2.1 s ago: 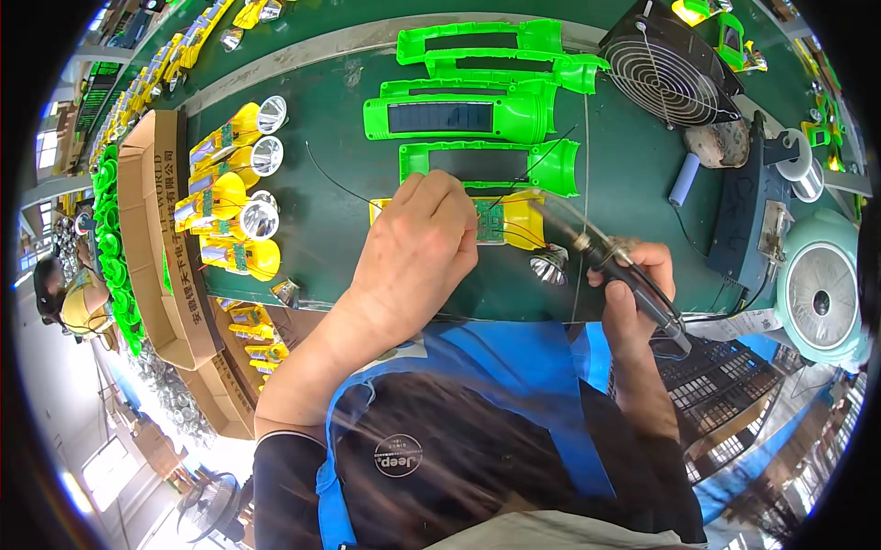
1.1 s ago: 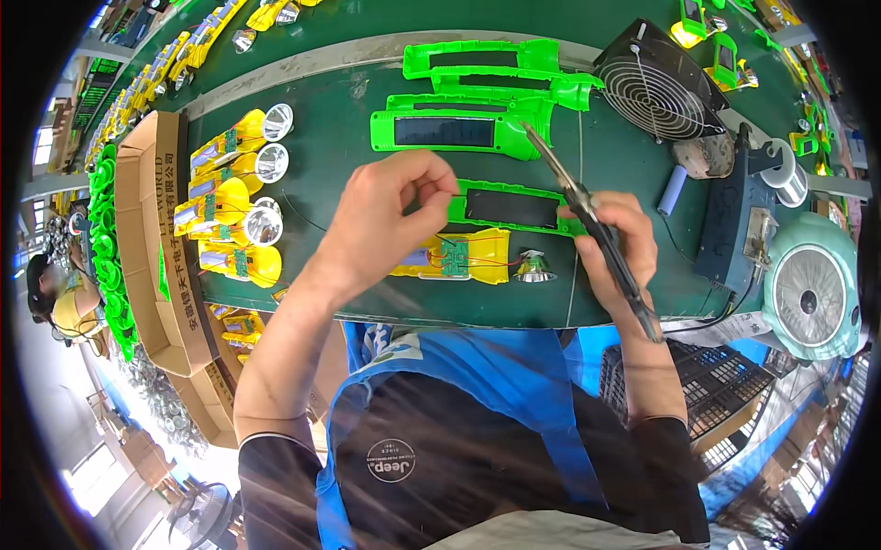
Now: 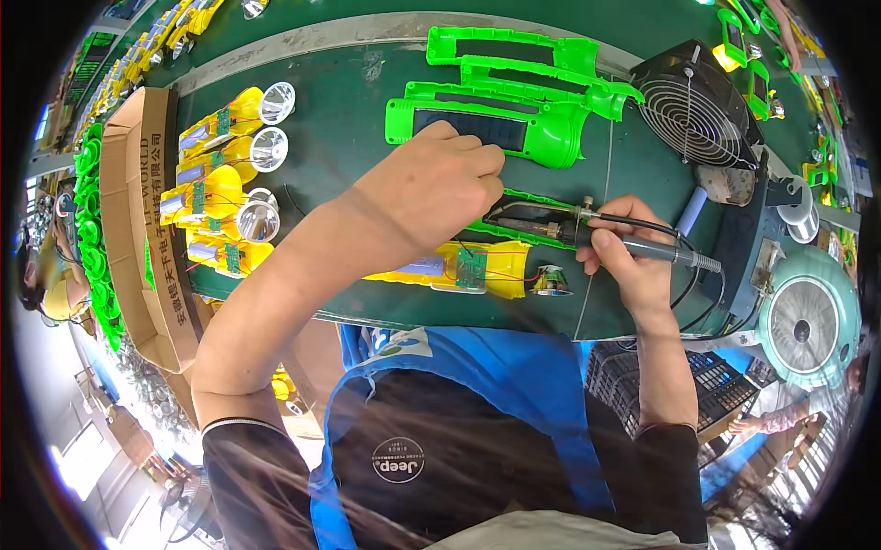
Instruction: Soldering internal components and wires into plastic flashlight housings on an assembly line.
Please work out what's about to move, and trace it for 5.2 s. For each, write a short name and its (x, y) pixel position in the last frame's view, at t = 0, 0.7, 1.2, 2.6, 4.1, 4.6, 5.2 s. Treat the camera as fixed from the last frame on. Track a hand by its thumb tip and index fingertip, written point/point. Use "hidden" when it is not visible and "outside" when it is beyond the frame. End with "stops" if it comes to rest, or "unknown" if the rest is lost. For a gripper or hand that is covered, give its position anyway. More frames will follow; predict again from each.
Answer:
soldering iron with solder feeder: (606, 241) (633, 251) (639, 252) (634, 253) (649, 262) (614, 274) (603, 280)
green flashlight housing with solar panel: (530, 220) (538, 218) (542, 224) (538, 231) (512, 205) stops
yellow flashlight body with circuit board: (452, 267) (452, 267) (452, 267) (452, 267) (452, 267) (488, 271) (485, 271)
left hand: (462, 206)/(472, 198) (461, 203)/(469, 198) (457, 208)/(469, 202) (516, 229)/(519, 229) (432, 231)/(461, 215) (460, 267)/(467, 268) (459, 265)/(467, 266)
right hand: (592, 228)/(594, 220) (645, 255)/(640, 236) (651, 257)/(644, 235) (628, 246)/(629, 237) (669, 273)/(659, 254) (613, 264)/(607, 252) (595, 274)/(595, 259)

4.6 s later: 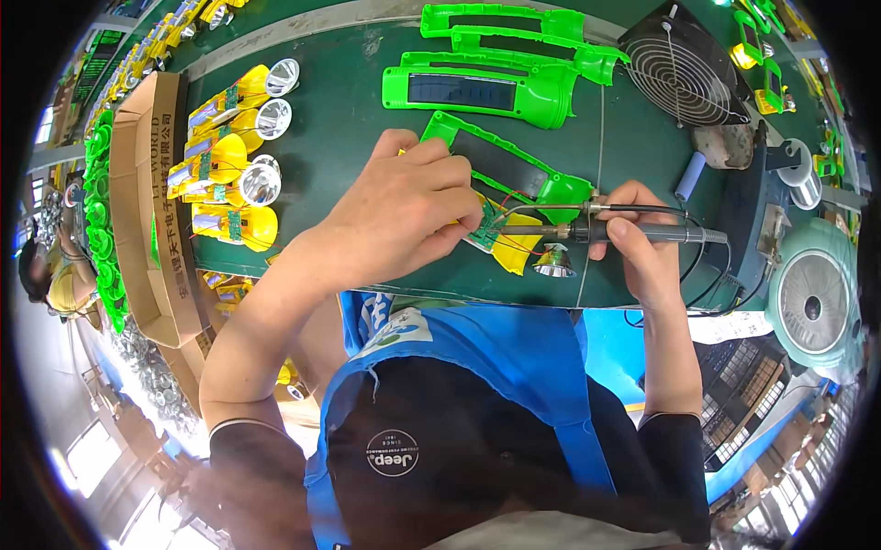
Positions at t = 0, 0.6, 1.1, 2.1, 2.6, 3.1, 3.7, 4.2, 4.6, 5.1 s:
soldering iron with solder feeder: (613, 232) (602, 240) (645, 222) (651, 204) (629, 193) (577, 208) (780, 262) (637, 272) (608, 273) (604, 273)
green flashlight housing with solar panel: (507, 165) (507, 165) (507, 165) outside outside outside outside outside hidden hidden
yellow flashlight body with circuit board: (482, 227) (479, 228) (484, 224) outside outside outside outside outside hidden hidden
green flashlight housing with solar panel: (476, 94) (476, 94) (476, 94) (553, 187) (565, 166) (534, 173) (518, 149) stops
yellow flashlight body with circuit board: hidden hidden hidden outside outside outside (472, 200) (493, 208) stops
left hand: (454, 226)/(461, 224) (454, 224)/(460, 222) (455, 224)/(464, 217) (355, 49)/(335, 1) outside outside (458, 239)/(453, 170) (497, 191)/(502, 173) (483, 225)/(485, 217) (481, 218)/(485, 212)
right hand: (610, 219)/(605, 212) (592, 232)/(593, 220) (660, 237)/(651, 201) (616, 229)/(654, 199) (597, 236)/(623, 191) (572, 236)/(575, 217) (757, 288)/(792, 283) (655, 277)/(646, 259) (604, 273)/(615, 259) (593, 275)/(607, 261)

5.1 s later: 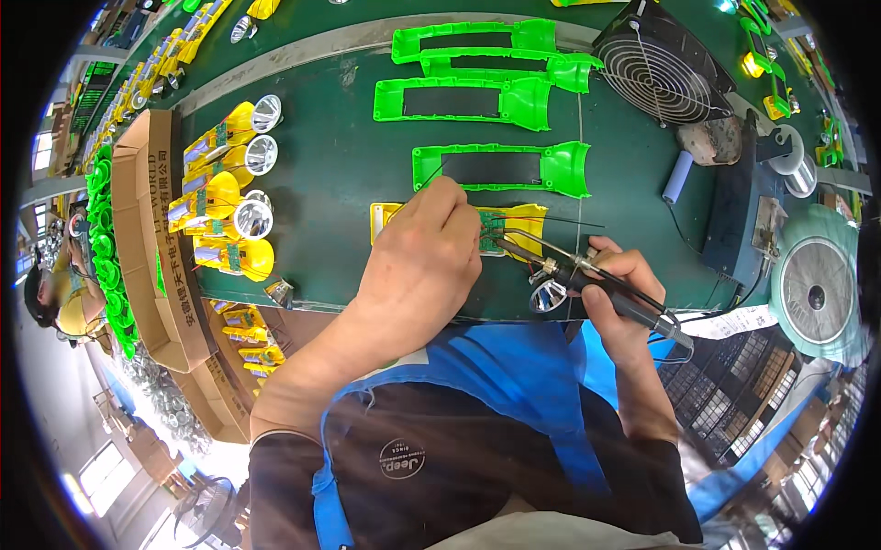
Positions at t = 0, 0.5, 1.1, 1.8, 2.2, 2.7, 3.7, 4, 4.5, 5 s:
soldering iron with solder feeder: (592, 285) (607, 279) (659, 253) (572, 216) (599, 204) (595, 205) (614, 209) (623, 185) (583, 188) (630, 203)
green flashlight housing with solar panel: (500, 169) (500, 169) (500, 169) (505, 175) (514, 189) (512, 191) (518, 189) (518, 186) (509, 203) (496, 203)
yellow flashlight body with circuit board: (475, 230) (475, 231) (484, 229) (443, 229) (443, 229) (443, 229) (443, 229) (438, 233) (466, 243) (466, 243)
left hand: (465, 240)/(467, 234) (463, 238)/(465, 232) (465, 240)/(475, 223) (439, 195)/(441, 183) (445, 176)/(452, 175) (445, 178)/(448, 174) (448, 162)/(449, 159) (431, 215)/(420, 204) (498, 215)/(506, 208) (488, 208)/(494, 204)
right hand: (581, 288)/(595, 273) (597, 282)/(607, 268) (668, 276)/(674, 242) (549, 222)/(563, 188) (589, 188)/(585, 184) (580, 191)/(581, 185) (624, 209)/(614, 189) (641, 199)/(638, 176) (592, 194)/(583, 167) (624, 192)/(617, 188)

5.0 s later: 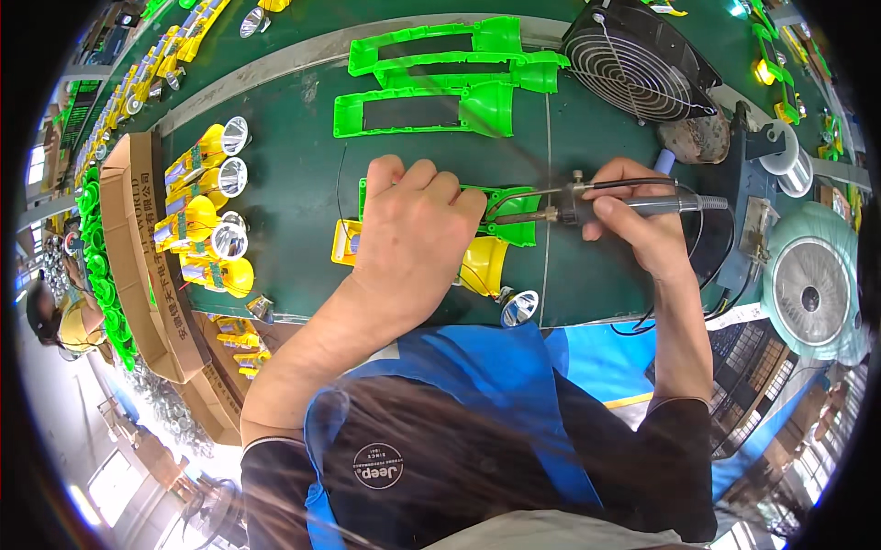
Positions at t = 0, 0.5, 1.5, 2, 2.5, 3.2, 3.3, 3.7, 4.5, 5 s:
soldering iron with solder feeder: (603, 209) (598, 221) (610, 213) (616, 240) (574, 256) (574, 270) (584, 262) (627, 218) (593, 226) (516, 232)
green flashlight housing with solar panel: (461, 213) (459, 213) (452, 208) (452, 208) (452, 208) (452, 208) (452, 208) (457, 212) (337, 91) outside
yellow flashlight body with circuit board: (427, 254) (427, 254) (427, 254) (430, 267) (445, 268) (442, 272) (442, 269) (438, 274) (354, 109) outside
green flashlight housing with solar panel: (423, 111) (423, 111) (423, 111) (423, 111) (423, 111) (423, 111) (423, 111) (423, 111) (496, 191) (465, 197)
left hand: (453, 219)/(458, 215) (459, 214)/(460, 217) (403, 251)/(408, 238) (391, 270)/(402, 269) (422, 271)/(426, 271) (424, 273)/(427, 270) (423, 272)/(426, 269) (423, 269)/(430, 253) (330, 163)/(295, 108) outside
right hand: (596, 198)/(590, 192) (592, 213)/(593, 200) (613, 230)/(614, 200) (630, 237)/(618, 223) (572, 245)/(568, 234) (573, 265)/(572, 249) (592, 254)/(587, 244) (627, 260)/(641, 206) (577, 229)/(588, 225) (522, 258)/(521, 241)

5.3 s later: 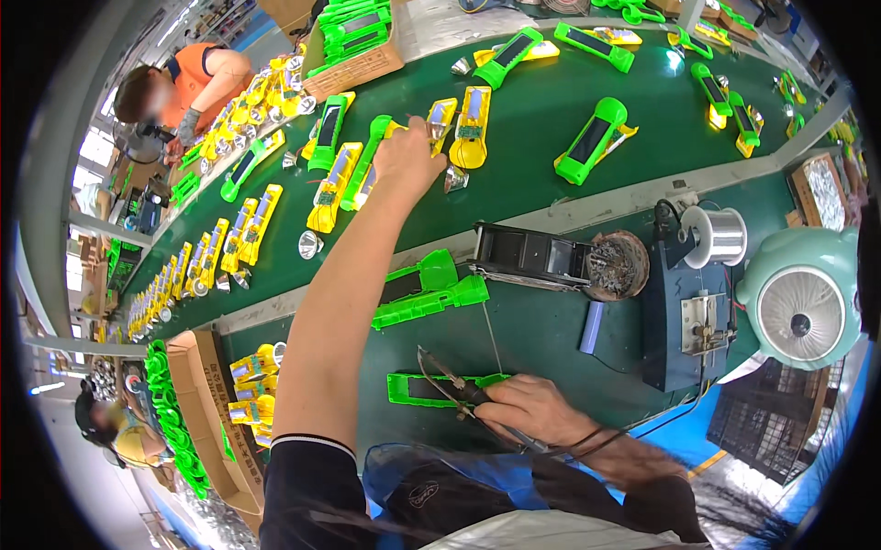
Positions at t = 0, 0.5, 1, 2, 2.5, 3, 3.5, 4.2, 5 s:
soldering iron with solder feeder: (475, 399) (473, 400) (483, 401) (524, 371) (497, 374) (462, 395) (479, 376) (530, 421) (521, 427)
green flashlight housing with solar panel: (440, 390) (438, 390) (442, 394) (467, 348) (467, 363) (443, 384) (422, 346) (425, 353) (425, 353)
yellow flashlight body with circuit board: (439, 124) (469, 93) (463, 88) (320, 516) hidden hidden hidden hidden hidden
yellow flashlight body with circuit board: (471, 126) (480, 128) (488, 112) (329, 499) hidden hidden hidden hidden hidden
yellow flashlight body with circuit board: (335, 186) (335, 186) (335, 186) (335, 186) (335, 186) (323, 205) (405, 412) (420, 415) (423, 411)
left hand: (441, 160)/(419, 136) (482, 110)/(437, 59) (497, 141)/(483, 92) (333, 506)/(311, 511) (279, 353)/(264, 332) (338, 211)/(336, 181) (431, 451)/(394, 396) (422, 421)/(416, 420) (418, 419)/(415, 416)
right hand: (492, 419)/(482, 408) (483, 415)/(475, 404) (493, 413)/(483, 407) (513, 365)/(508, 354) (495, 385)/(490, 381) (467, 404)/(458, 399) (460, 370)/(453, 360) (530, 424)/(538, 408) (508, 431)/(519, 418)

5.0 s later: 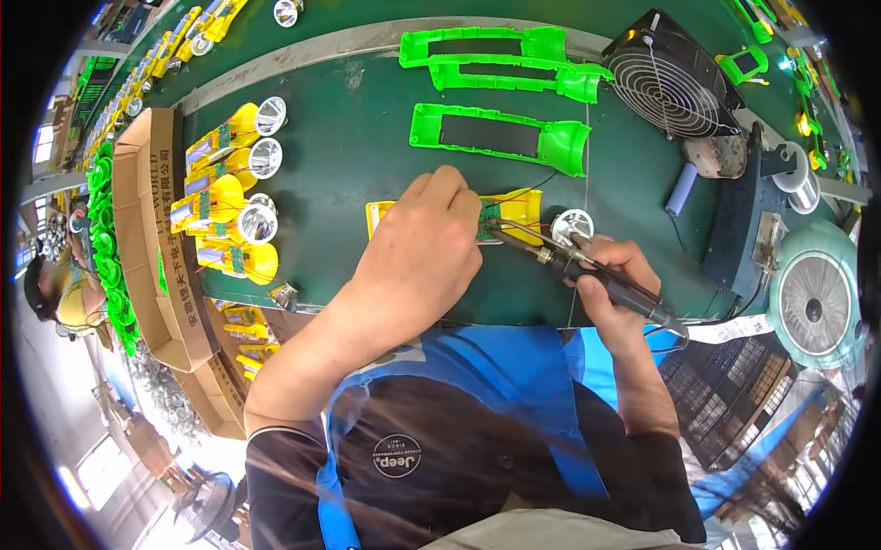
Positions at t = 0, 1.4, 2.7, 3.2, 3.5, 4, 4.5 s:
soldering iron with solder feeder: (592, 275) (566, 164) (591, 202) (610, 206) (615, 207) (625, 187) (586, 185)
green flashlight housing with solar panel: (498, 136) (487, 133) (512, 182) (516, 181) (521, 183) (533, 176) (507, 196)
yellow flashlight body with circuit board: (475, 219) (433, 231) stops
left hand: (458, 231)/(461, 223) (496, 180)/(493, 175) (452, 163)/(454, 158) (448, 162)/(453, 158) (452, 162)/(454, 157) (460, 212)/(462, 208) (507, 209)/(515, 208)
right hand: (575, 277)/(590, 263) (551, 169)/(560, 136) (582, 190)/(583, 185) (618, 203)/(615, 191) (626, 205)/(620, 191) (640, 195)/(638, 176) (600, 195)/(590, 170)

